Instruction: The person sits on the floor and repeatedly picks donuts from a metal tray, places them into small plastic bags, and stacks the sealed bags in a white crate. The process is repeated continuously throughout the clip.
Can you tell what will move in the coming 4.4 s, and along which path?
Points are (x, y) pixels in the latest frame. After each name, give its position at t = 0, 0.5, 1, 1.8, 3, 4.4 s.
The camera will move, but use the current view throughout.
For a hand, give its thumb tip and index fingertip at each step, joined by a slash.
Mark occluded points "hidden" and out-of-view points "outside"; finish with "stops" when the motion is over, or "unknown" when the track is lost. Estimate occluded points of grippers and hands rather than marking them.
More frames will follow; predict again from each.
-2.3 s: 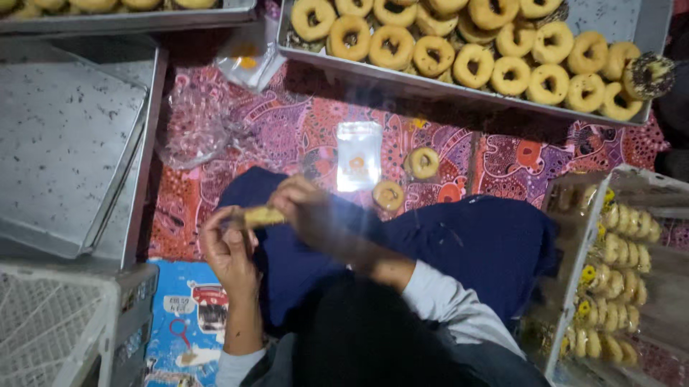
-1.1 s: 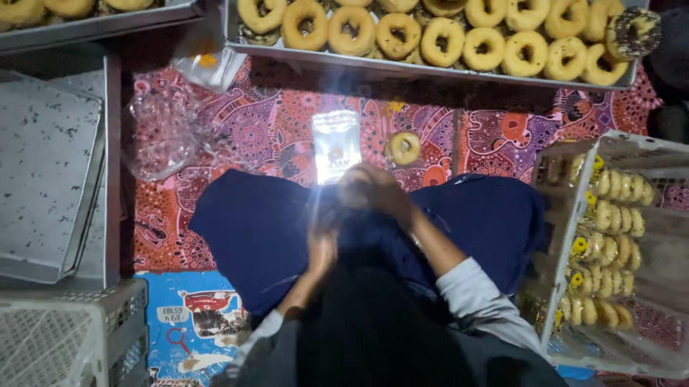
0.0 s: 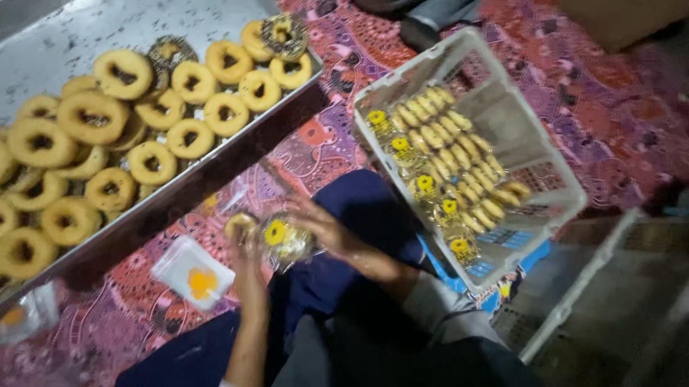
bagged donut: (289, 239) (450, 88) (423, 99) stops
bagged donut: (241, 227) (241, 227) (269, 220) (447, 139) stops
small clear plastic bag with yellow logo: (222, 201) (222, 201) (222, 201) (222, 205) (239, 211) (225, 167)
left hand: (262, 242)/(244, 222) (294, 221)/(272, 197) (273, 221)/(267, 202) (238, 199)/(236, 198) (233, 223)/(214, 210) (185, 159)/(177, 157)
right hand: (291, 220)/(282, 201) (451, 90)/(445, 89) (308, 241)/(297, 184) (373, 177)/(364, 167) (227, 198)/(217, 178) (263, 141)/(254, 125)

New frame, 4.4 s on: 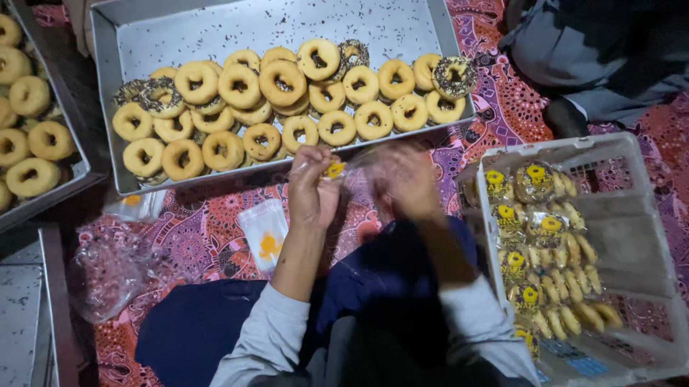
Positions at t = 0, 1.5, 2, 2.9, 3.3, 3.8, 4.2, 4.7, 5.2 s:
chocolate sprinkle donut: (455, 76) (198, 366) outside (164, 373) (222, 323) (283, 273) (325, 238) stops
small clear plastic bag with yellow logo: (344, 172) (191, 367) outside (159, 376) (220, 324) (282, 273) (325, 238) stops
small clear plastic bag with yellow logo: hidden hidden hidden hidden hidden (283, 247) (261, 253) (279, 245) (259, 259)
left hand: (323, 154)/(317, 150) (189, 358)/(198, 345) (187, 369)/(193, 357) outside/(170, 383) (217, 346)/(214, 346) (278, 242)/(277, 239) (249, 250)/(238, 240) (250, 241)/(236, 231) (243, 257)/(242, 256)
right hand: (383, 162)/(383, 147) (218, 344)/(219, 329) outside/(155, 377) (186, 344)/(185, 341) (253, 310)/(254, 303) (308, 226)/(311, 213) (272, 241)/(271, 238) (299, 240)/(297, 226) (251, 252)/(256, 249)

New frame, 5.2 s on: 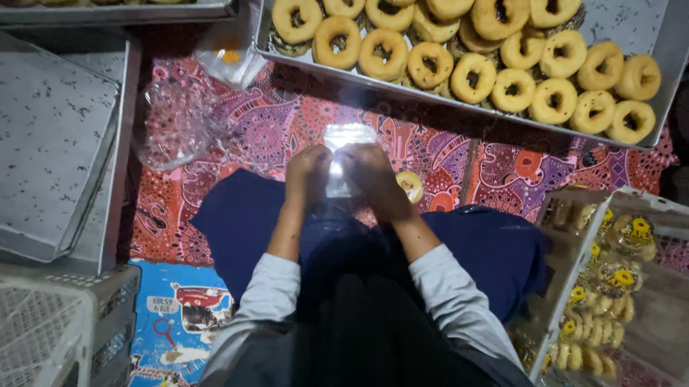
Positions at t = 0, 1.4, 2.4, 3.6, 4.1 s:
chocolate sprinkle donut: (500, 13) (500, 13) (375, 114) (257, 228) (262, 239)
small clear plastic bag with yellow logo: (342, 172) (362, 101) (368, 113) (258, 222) (264, 238)
left hand: (326, 162)/(326, 161) (337, 76)/(332, 75) (386, 126)/(375, 86) (235, 215)/(243, 207) (220, 226)/(242, 214)
right hand: (341, 162)/(344, 161) (457, 47)/(470, 35) (359, 144)/(382, 94) (256, 188)/(232, 170) (272, 218)/(261, 213)

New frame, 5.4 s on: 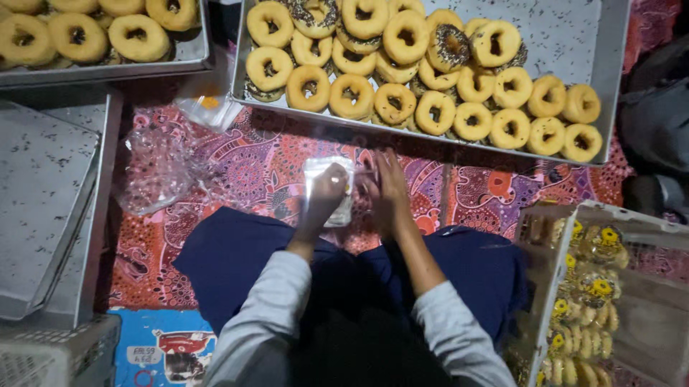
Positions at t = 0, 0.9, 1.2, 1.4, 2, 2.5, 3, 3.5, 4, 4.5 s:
chocolate sprinkle donut: (406, 38) (406, 38) (406, 38) (406, 38) (400, 32) (343, 155) (289, 169) (228, 303) (221, 309) (208, 319)
small clear plastic bag with yellow logo: (328, 188) (328, 194) (323, 203) (324, 200) (285, 119) (269, 119) (291, 180) (223, 299) (217, 308) (203, 316)
left hand: (346, 176)/(343, 176) (303, 206)/(305, 200) (309, 202)/(309, 194) (312, 185)/(309, 177) (267, 103)/(267, 99) (228, 113)/(256, 98) (316, 239)/(265, 198) (204, 289)/(212, 279) (191, 304)/(195, 290) (175, 312)/(165, 300)
right hand: (370, 180)/(382, 156) (365, 185)/(374, 162) (329, 202)/(327, 193) (332, 223)/(340, 195) (372, 55)/(392, 37) (339, 178)/(353, 131) (301, 198)/(305, 153) (225, 303)/(226, 299) (255, 246)/(252, 221) (241, 289)/(238, 277)

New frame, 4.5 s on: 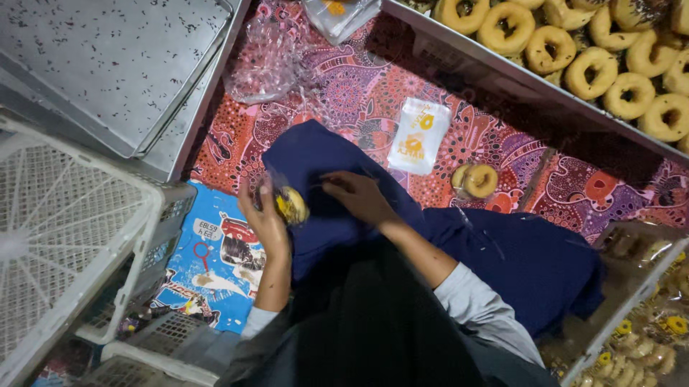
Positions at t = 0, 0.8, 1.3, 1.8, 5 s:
chocolate sprinkle donut: (290, 205) (301, 212) (390, 167) (477, 179) hidden
small clear plastic bag with yellow logo: (286, 201) (298, 205) (388, 165) (473, 180) hidden
left hand: (268, 186)/(259, 174) (274, 199)/(278, 199) (362, 178)/(366, 168) (437, 155)/(437, 154) (544, 165)/(537, 168)
right hand: (328, 188)/(325, 179) (301, 180)/(305, 180) (395, 172)/(406, 165) (509, 146)/(518, 133) (509, 164)/(504, 152)

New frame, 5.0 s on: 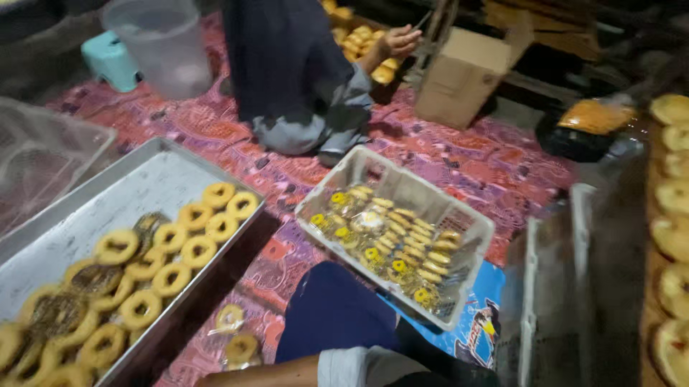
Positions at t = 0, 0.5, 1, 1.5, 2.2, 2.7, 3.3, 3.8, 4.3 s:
chocolate sprinkle donut: hidden (28, 320) (28, 320) (28, 320) (40, 333) outside outside outside outside
left hand: (230, 360)/(234, 361) outside outside outside outside outside outside outside outside
right hand: outside outside outside outside (3, 378)/outside outside outside outside outside

